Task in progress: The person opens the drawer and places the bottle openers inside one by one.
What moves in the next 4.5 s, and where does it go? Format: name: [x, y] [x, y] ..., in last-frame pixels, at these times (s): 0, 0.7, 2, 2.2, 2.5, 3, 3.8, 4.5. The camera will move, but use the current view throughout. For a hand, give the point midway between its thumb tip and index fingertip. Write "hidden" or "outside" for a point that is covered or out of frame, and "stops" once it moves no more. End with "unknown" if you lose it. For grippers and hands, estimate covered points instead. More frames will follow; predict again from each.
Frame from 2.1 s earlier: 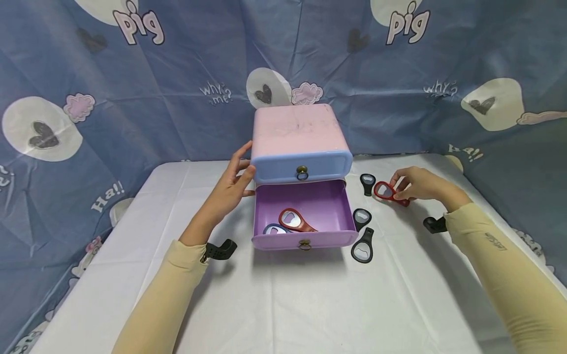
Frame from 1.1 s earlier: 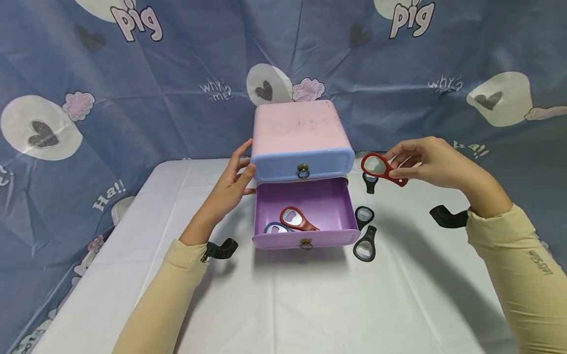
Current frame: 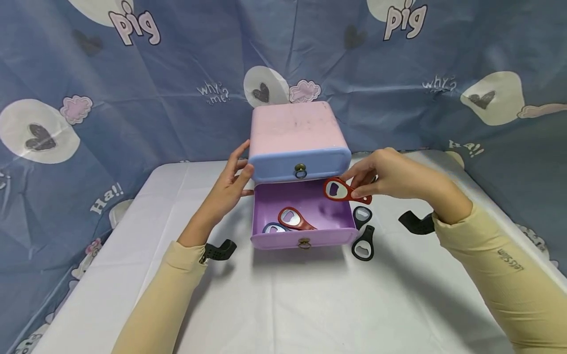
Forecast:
red bottle opener: [346, 193] [328, 202] [315, 214] [315, 214] [315, 214] [315, 214] [315, 214] hidden
purple middle drawer: [304, 236] [304, 236] [304, 236] [304, 236] [304, 236] [304, 236] [305, 222] [303, 201]
right hand: [341, 191] [323, 200] [312, 215] [307, 243] [298, 270] [301, 265] [305, 241] [299, 216]

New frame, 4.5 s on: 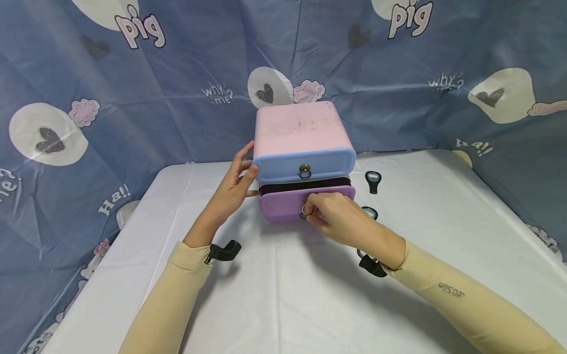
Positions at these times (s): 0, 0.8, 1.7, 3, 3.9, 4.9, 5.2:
purple middle drawer: [307, 202] [306, 191] stops
purple bottom drawer: hidden [304, 212] [304, 212] [305, 212] [305, 218] [307, 250] [307, 250]
right hand: [304, 217] [301, 206] [301, 212] [299, 231] [300, 234] [304, 274] [303, 275]

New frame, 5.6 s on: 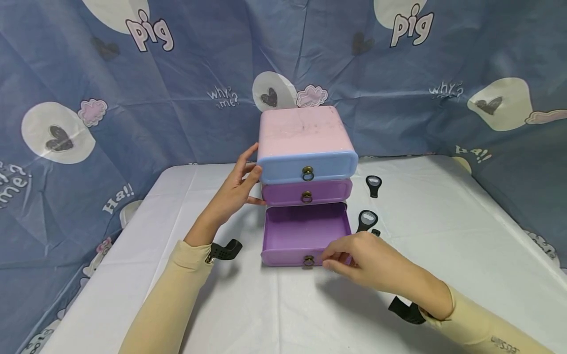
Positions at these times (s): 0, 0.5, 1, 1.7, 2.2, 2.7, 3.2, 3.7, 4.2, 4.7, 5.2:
black bottle opener: [376, 233] [376, 233] [376, 233] [369, 252] [374, 254] [386, 241] [395, 241] [374, 217] [336, 212] [314, 220] [296, 231]
right hand: [318, 265] [346, 240] [357, 238] [359, 250] [365, 256] [375, 245] [377, 236] [361, 211] [324, 204] [302, 212] [282, 226]

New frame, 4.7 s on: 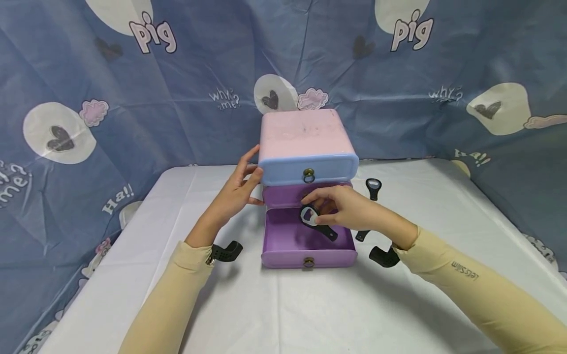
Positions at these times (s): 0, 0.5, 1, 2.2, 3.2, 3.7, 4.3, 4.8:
black bottle opener: [315, 220] [297, 232] [290, 238] [284, 242] stops
right hand: [302, 214] [283, 227] [275, 235] [272, 240] [278, 233] [291, 218] [323, 194] [350, 184]

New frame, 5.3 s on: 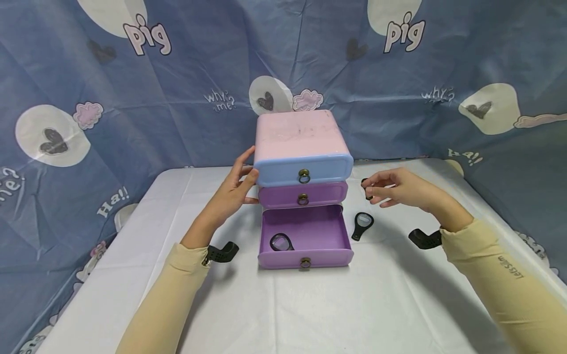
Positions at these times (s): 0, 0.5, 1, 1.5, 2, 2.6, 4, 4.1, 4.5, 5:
black bottle opener: [361, 224] [361, 224] [361, 224] [360, 224] [372, 224] [384, 225] [388, 197] [388, 196] [385, 193] [369, 199]
right hand: [358, 191] [357, 205] [350, 215] [346, 218] [362, 221] [375, 222] [379, 190] [379, 189] [377, 186] [361, 192]

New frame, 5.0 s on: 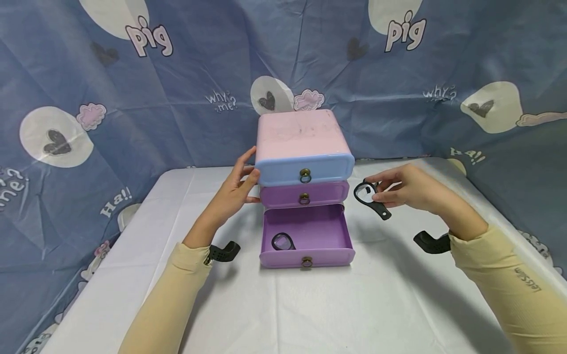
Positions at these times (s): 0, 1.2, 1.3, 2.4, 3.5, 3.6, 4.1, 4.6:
black bottle opener: [370, 199] [322, 227] [314, 230] [303, 238] stops
right hand: [362, 191] [311, 222] [304, 224] [301, 219] [359, 155] [363, 153] [370, 154] [369, 168]

